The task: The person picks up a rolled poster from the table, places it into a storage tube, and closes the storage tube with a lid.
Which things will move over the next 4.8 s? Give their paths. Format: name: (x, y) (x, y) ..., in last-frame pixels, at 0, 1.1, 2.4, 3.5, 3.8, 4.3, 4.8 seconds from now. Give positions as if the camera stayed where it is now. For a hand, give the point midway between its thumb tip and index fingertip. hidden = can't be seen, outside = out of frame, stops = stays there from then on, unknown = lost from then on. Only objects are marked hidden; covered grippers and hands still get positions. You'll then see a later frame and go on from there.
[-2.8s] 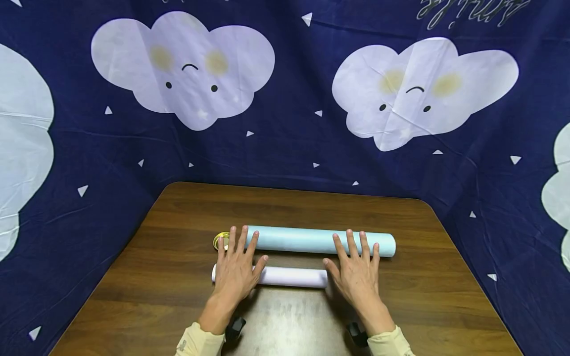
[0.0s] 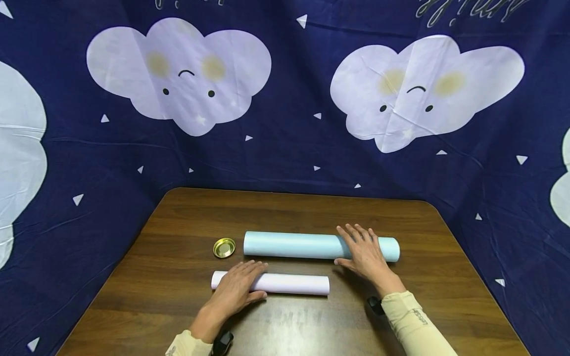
rolled white poster: (270, 283) (270, 283) (269, 283) (267, 282) (263, 280) (252, 275) (235, 272)
light blue storage tube: (321, 246) (321, 246) (323, 249) (333, 246) (336, 243) (341, 243) (345, 242)
left hand: (266, 281) (264, 283) (262, 283) (260, 282) (257, 281) (246, 276) (231, 273)
right hand: (337, 245) (333, 248) (335, 249) (345, 246) (348, 245) (353, 244) (357, 243)

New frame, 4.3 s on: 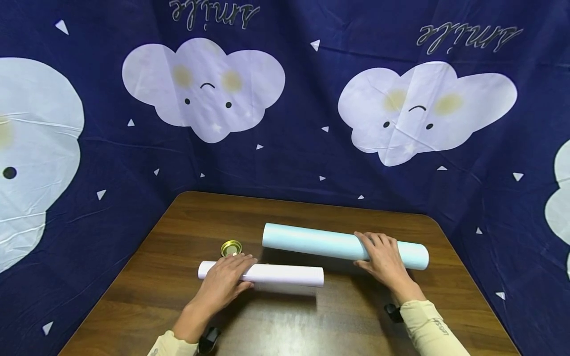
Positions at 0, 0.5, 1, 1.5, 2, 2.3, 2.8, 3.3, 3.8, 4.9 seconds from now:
rolled white poster: (260, 273) (245, 269) (225, 264) (211, 259) (207, 252) (209, 247) (215, 245) (222, 244) (234, 242) (254, 244)
light blue storage tube: (345, 246) (349, 246) (351, 246) (356, 246) (368, 248) (370, 249) (368, 249) (363, 249) (358, 249) (348, 250)
left hand: (255, 274) (241, 270) (221, 267) (208, 262) (204, 253) (206, 248) (211, 245) (219, 246) (230, 243) (248, 244)
right hand: (356, 249) (360, 248) (362, 248) (367, 249) (379, 251) (381, 252) (380, 253) (377, 252) (372, 252) (364, 252)

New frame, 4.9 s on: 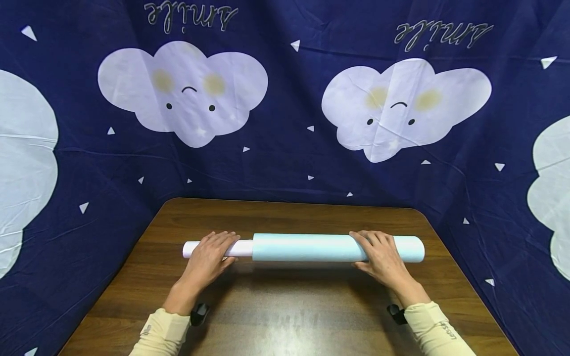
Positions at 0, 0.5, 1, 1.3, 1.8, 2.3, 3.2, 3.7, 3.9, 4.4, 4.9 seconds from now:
left hand: (237, 249) (241, 249) (246, 249) (247, 249) (248, 252) (250, 251) (239, 252) (222, 251) (217, 250) (212, 249) (210, 251)

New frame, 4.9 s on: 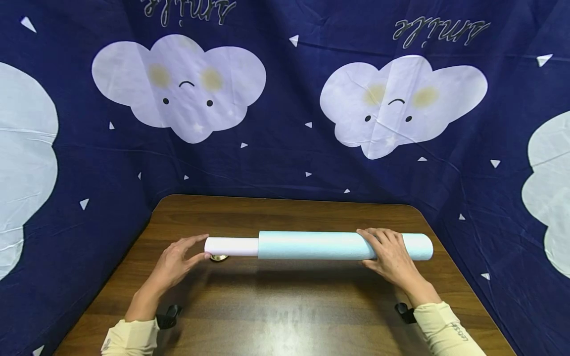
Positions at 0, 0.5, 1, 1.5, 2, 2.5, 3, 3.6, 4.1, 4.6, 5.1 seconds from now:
left hand: (208, 247) (206, 246) (207, 247) (215, 249) (224, 248) (235, 249) (245, 250) (248, 250) (251, 250) (249, 246) (237, 243)

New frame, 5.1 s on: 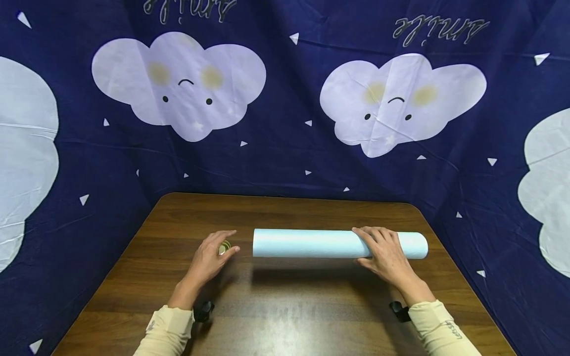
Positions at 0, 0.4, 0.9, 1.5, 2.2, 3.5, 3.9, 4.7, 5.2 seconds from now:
round gold lid: (223, 248) (223, 248) (223, 248) (223, 248) (222, 245) (220, 244) (223, 242) (228, 235) (236, 237)
left hand: (238, 241) (232, 240) (227, 244) (225, 246) (224, 246) (222, 244) (223, 241) (233, 235) (241, 236)

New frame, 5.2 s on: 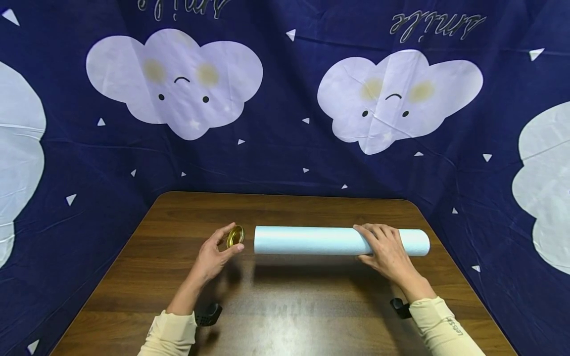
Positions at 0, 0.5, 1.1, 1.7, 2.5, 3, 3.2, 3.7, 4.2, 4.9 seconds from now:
round gold lid: (235, 237) (245, 238) (252, 238) (254, 240) (251, 242) (254, 245) (254, 244) (253, 241) (252, 237) hidden
left hand: (239, 235) (248, 236) (253, 237) (255, 239) (252, 243) (255, 246) (255, 245) (256, 242) (253, 237) (259, 233)

